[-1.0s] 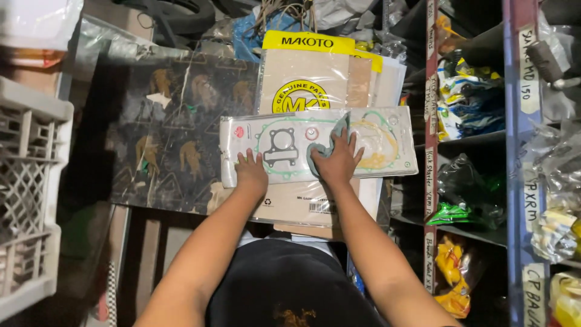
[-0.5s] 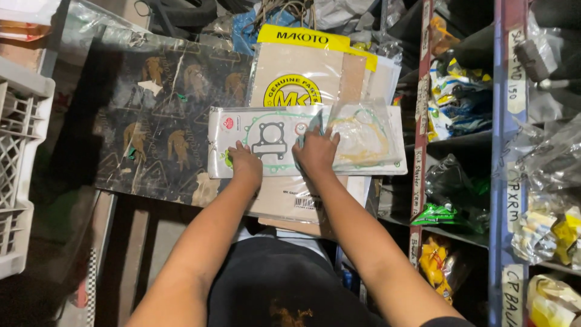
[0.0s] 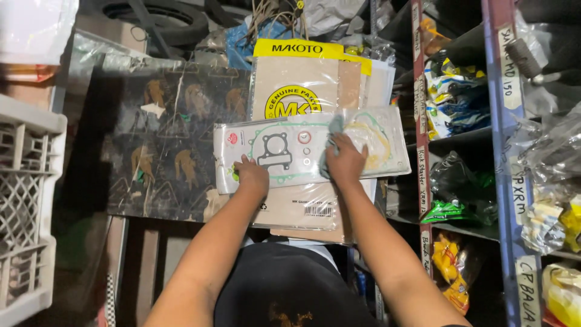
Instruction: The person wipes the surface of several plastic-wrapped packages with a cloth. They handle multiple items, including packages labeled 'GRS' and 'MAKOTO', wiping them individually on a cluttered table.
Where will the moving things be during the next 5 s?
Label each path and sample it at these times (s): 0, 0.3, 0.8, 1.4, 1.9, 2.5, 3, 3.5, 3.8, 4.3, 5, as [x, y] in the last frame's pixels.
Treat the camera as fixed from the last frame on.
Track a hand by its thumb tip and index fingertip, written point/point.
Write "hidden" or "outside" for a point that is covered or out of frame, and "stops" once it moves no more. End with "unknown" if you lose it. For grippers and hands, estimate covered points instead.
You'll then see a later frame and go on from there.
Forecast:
plastic-wrapped white gasket kit: [311, 149] [305, 145] [298, 145] [259, 156] [261, 153] [262, 153] [257, 151] [254, 142] [281, 110] [219, 58] [255, 103]
blue-grey cloth: [333, 138] [360, 148] [285, 147] [275, 154] [346, 125] [354, 141] [344, 146] [338, 149] [354, 137] [322, 140] [343, 146]
left hand: [259, 175]/[257, 168] [256, 172]/[256, 167] [253, 174]/[250, 168] [246, 180]/[239, 162] [264, 183]/[256, 161] [252, 184]/[227, 168] [275, 175]/[278, 173] [281, 169]/[277, 180] [278, 135]/[273, 140] [270, 135]/[265, 130] [273, 129]/[266, 133]
right hand: [329, 148]/[329, 139] [351, 150]/[359, 139] [277, 172]/[280, 154] [276, 178]/[276, 158] [335, 137]/[346, 121] [347, 158]/[364, 143] [346, 168]/[359, 145] [340, 170]/[340, 149] [342, 152]/[350, 127] [308, 154]/[327, 128] [323, 146]/[340, 134]

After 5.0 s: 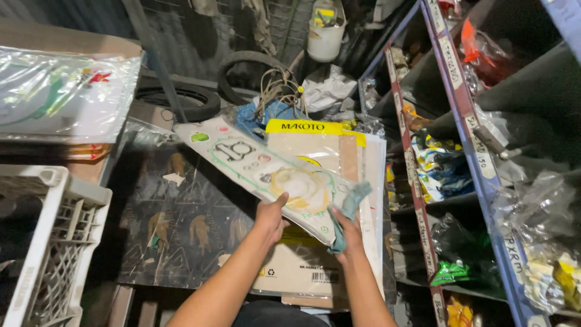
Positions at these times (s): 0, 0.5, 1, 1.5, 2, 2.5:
plastic-wrapped white gasket kit: [271, 174] [285, 170] [266, 142] [188, 146] [116, 123] [92, 113]
blue-grey cloth: [349, 209] [346, 201] [345, 194] [299, 165] [228, 136] [192, 127]
left hand: [285, 195]/[276, 198] [291, 192]/[281, 190] [298, 186]/[286, 175] [221, 172]/[214, 174] [174, 168]/[179, 169] [224, 213]/[233, 207]
right hand: [332, 210]/[344, 198] [333, 210]/[347, 195] [331, 193]/[339, 181] [289, 177]/[294, 167] [216, 144]/[219, 147] [188, 148]/[186, 146]

